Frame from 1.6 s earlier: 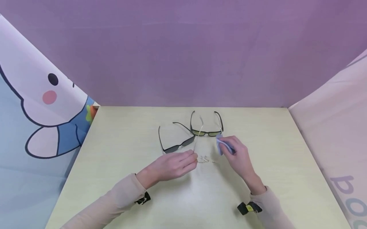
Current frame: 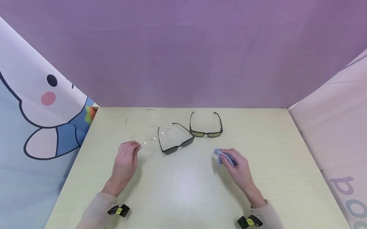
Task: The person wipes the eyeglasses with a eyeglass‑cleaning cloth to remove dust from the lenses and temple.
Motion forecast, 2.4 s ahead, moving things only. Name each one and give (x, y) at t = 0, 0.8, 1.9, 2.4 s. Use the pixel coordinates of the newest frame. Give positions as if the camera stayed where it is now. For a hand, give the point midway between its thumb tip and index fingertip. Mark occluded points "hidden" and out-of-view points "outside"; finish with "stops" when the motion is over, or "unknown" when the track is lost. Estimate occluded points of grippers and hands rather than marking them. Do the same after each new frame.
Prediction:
left hand: (138, 146) (136, 148) (163, 151) (166, 153)

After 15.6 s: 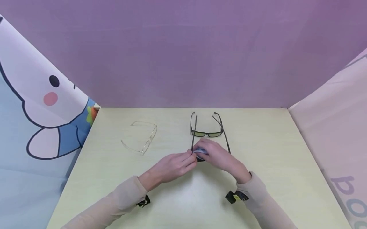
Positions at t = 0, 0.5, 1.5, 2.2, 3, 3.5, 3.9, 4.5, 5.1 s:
black sunglasses with dark lenses: (211, 149) (211, 150) (205, 152) (206, 154) stops
light blue cleaning cloth: (200, 153) (200, 153) (212, 151) (211, 153) stops
right hand: (194, 153) (195, 152) (210, 151) (208, 152) stops

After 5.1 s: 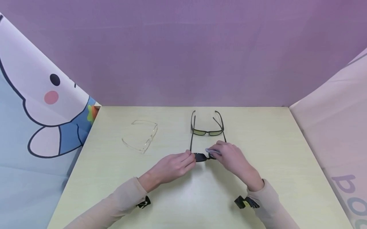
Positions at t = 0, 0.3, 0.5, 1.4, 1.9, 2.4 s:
black sunglasses with dark lenses: (207, 153) (207, 153) (206, 154) (210, 154) (214, 156) (216, 162)
light blue cleaning cloth: (212, 152) (215, 152) (213, 152) (208, 140) (195, 148) (206, 138)
left hand: (190, 159) (190, 159) (190, 159) (192, 160) (193, 162) (196, 164)
right hand: (210, 153) (211, 153) (210, 154) (205, 142) (194, 153) (202, 136)

